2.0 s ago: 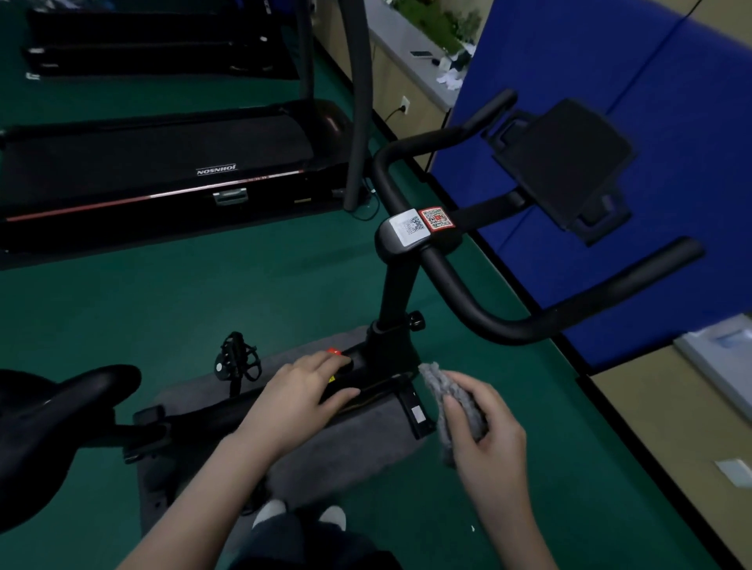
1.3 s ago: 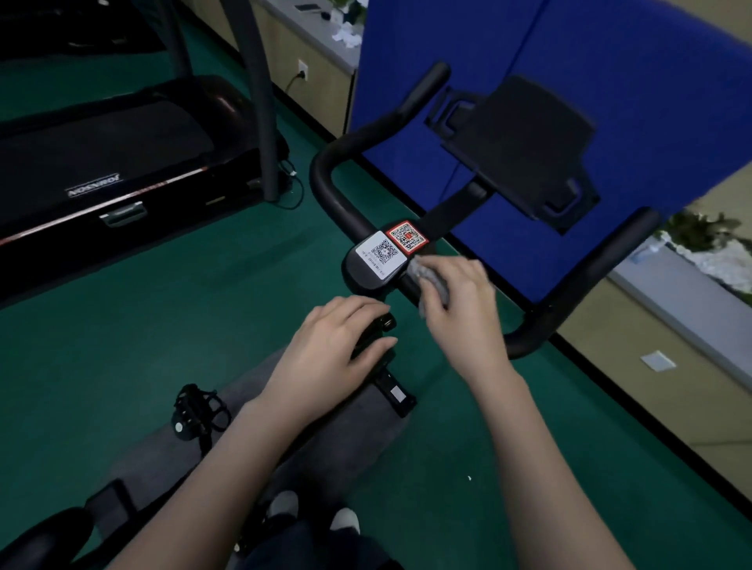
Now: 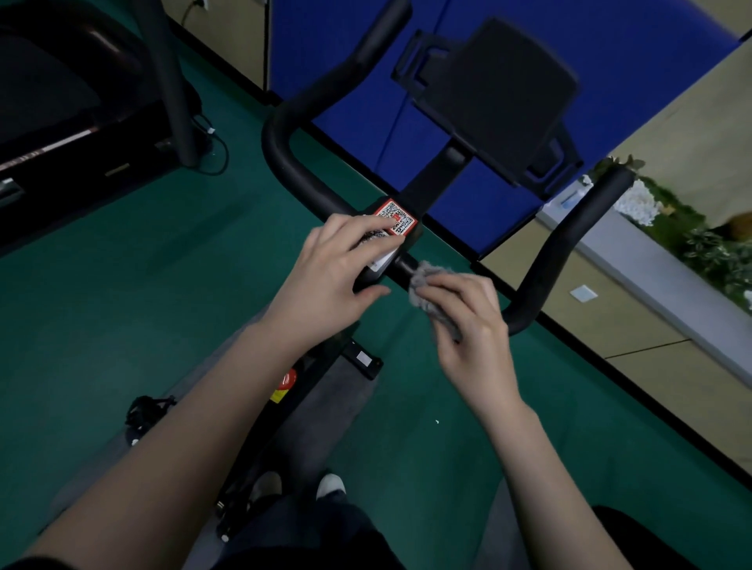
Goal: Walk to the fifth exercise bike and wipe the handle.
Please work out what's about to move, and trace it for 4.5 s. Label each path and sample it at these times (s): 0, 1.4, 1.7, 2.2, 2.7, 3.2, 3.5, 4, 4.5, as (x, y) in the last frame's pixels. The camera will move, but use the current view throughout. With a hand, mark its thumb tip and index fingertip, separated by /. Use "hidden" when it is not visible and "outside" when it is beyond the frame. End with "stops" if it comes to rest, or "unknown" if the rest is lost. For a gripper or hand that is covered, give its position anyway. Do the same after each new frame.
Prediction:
gray cleaning cloth: (430, 294) (464, 315) (400, 352) (374, 304) (389, 314) (419, 339) (467, 357) (501, 322) (506, 310)
left hand: (386, 291)/(396, 235) (384, 285)/(397, 235) (384, 285)/(397, 235) (373, 283)/(395, 235) (392, 272)/(404, 243) (439, 305)/(437, 271) stops
right hand: (431, 306)/(420, 288) (457, 305)/(449, 286) (417, 340)/(418, 328) (370, 295)/(386, 284) (392, 301)/(403, 292) (423, 324)/(432, 318) (477, 342)/(487, 337) (482, 328)/(502, 299) (494, 319)/(499, 283)

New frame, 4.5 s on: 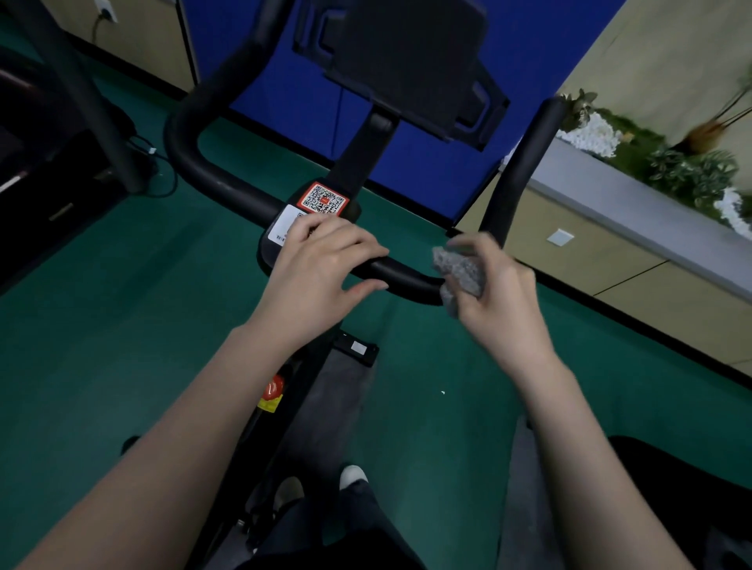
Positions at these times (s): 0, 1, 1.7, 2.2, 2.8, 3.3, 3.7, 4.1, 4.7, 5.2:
gray cleaning cloth: (459, 274) (451, 273) (450, 263) (490, 279) (497, 280) (503, 269) (495, 273) (473, 285) (512, 245) (471, 240)
left hand: (386, 282)/(383, 249) (384, 281)/(383, 249) (386, 280)/(384, 250) (387, 281)/(383, 251) (440, 290)/(436, 264) (446, 298)/(437, 272) (453, 298)/(440, 275) (478, 296)/(458, 268) stops
right hand: (449, 286)/(446, 247) (433, 272)/(432, 266) (451, 266)/(438, 271) (485, 280)/(494, 264) (490, 283)/(509, 266) (508, 273)/(519, 258) (501, 272)/(500, 254) (479, 272)/(462, 261) (503, 254)/(513, 235) (465, 246)/(457, 238)

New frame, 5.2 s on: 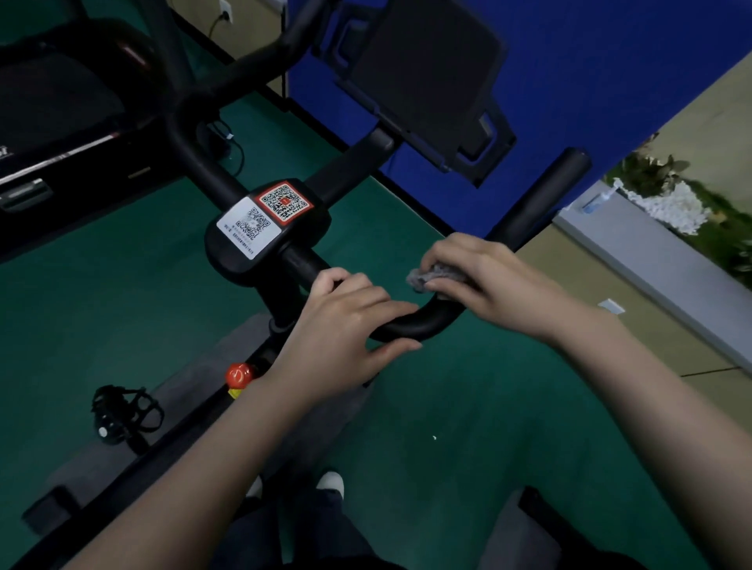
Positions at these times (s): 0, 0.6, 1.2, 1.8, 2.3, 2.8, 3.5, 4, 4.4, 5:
gray cleaning cloth: (435, 277) (434, 264) (435, 267) (471, 252) (499, 250) (503, 265) (492, 287) (463, 305) (451, 313) (483, 288)
left hand: (425, 341)/(416, 308) (423, 339)/(416, 310) (423, 340)/(413, 308) (422, 340)/(416, 311) (423, 340)/(414, 311) (430, 341)/(417, 307) (466, 322)/(456, 273) (463, 318)/(454, 270) (467, 318)/(455, 269) (470, 317)/(459, 270)
right hand: (424, 283)/(422, 272) (418, 272)/(420, 274) (423, 262)/(424, 260) (469, 270)/(470, 250) (497, 272)/(515, 244) (492, 281)/(513, 258) (470, 305)/(499, 287) (444, 312)/(447, 285) (436, 321)/(435, 283) (478, 290)/(492, 267)

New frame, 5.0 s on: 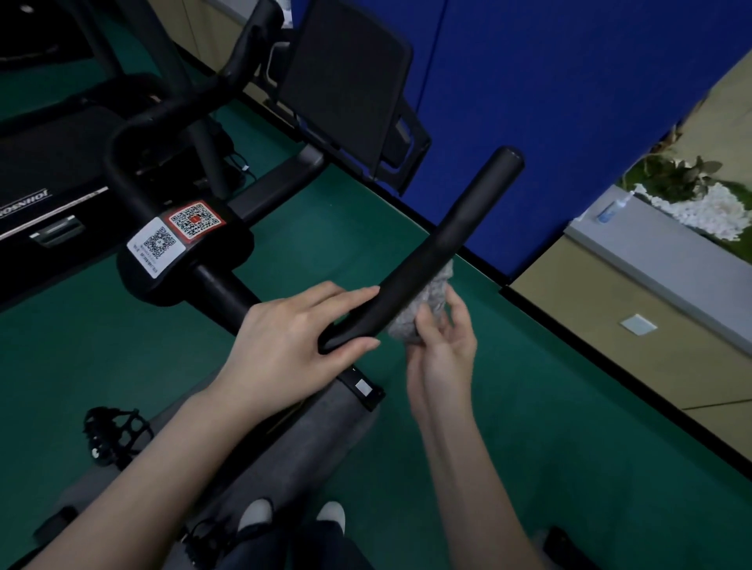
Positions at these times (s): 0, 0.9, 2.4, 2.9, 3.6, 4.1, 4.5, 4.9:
gray cleaning cloth: (423, 304) (440, 236) (431, 211) (438, 207) (460, 174) (502, 183) (505, 208) (506, 216)
left hand: (378, 335)/(377, 284) (378, 327)/(376, 288) (426, 292)/(401, 270) (429, 292)/(402, 269) (455, 250)/(439, 227) (451, 252)/(440, 228) stops
right hand: (415, 306)/(433, 282) (449, 262)/(446, 223) (428, 214)/(414, 204) (441, 211)/(422, 198) (460, 184)/(443, 172) (498, 194)/(516, 174) (500, 220)/(527, 205) (504, 221)/(511, 211)

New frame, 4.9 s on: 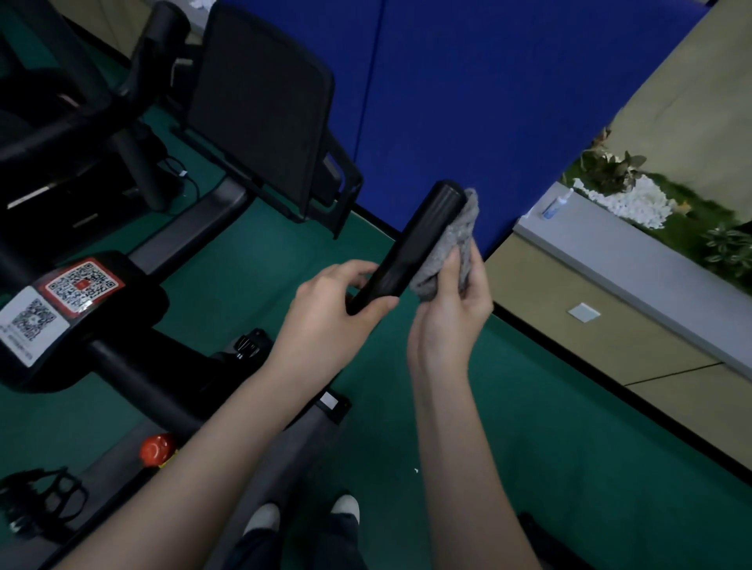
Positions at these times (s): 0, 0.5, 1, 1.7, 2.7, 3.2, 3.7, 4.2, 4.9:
gray cleaning cloth: (451, 247) (408, 288) (420, 275) (463, 174) (500, 288) (549, 432) (733, 567) (736, 508) (629, 299)
left hand: (393, 295)/(382, 263) (393, 295)/(386, 267) (393, 294)/(385, 263) (395, 293)/(387, 263) (402, 298)/(381, 261) (477, 385)/(476, 341) (548, 468)/(540, 415) (526, 455)/(508, 406) (513, 303)/(492, 279)
right hand: (448, 254)/(456, 239) (411, 281)/(402, 259) (423, 269)/(425, 241) (464, 188)/(462, 154) (503, 287)/(507, 259) (547, 431)/(559, 406) outside/(735, 548) (733, 512)/(739, 493) (629, 300)/(627, 288)

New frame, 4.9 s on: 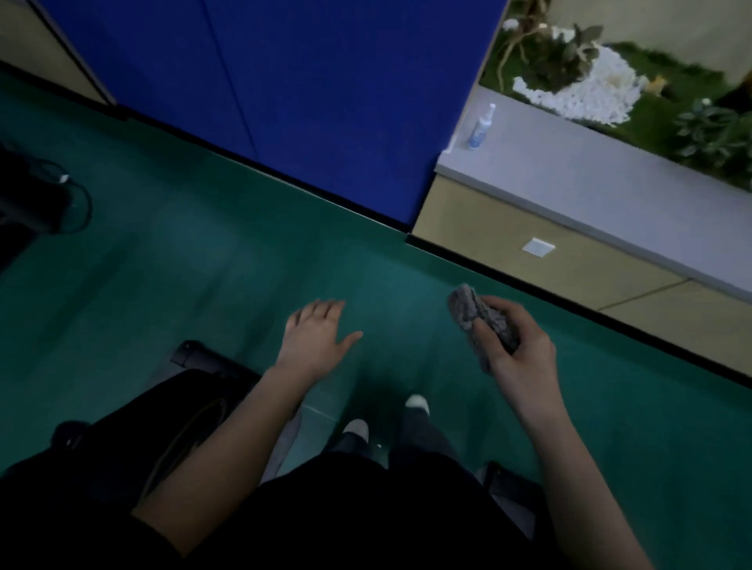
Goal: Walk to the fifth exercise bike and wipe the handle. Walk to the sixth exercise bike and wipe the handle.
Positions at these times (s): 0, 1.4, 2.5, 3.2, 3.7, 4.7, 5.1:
gray cleaning cloth: (478, 320) (240, 7) outside outside outside outside outside
left hand: (359, 328)/(339, 295) (209, 121)/(179, 119) outside outside outside outside outside
right hand: (476, 323)/(477, 302) (239, 11)/(230, 1) outside outside outside outside outside

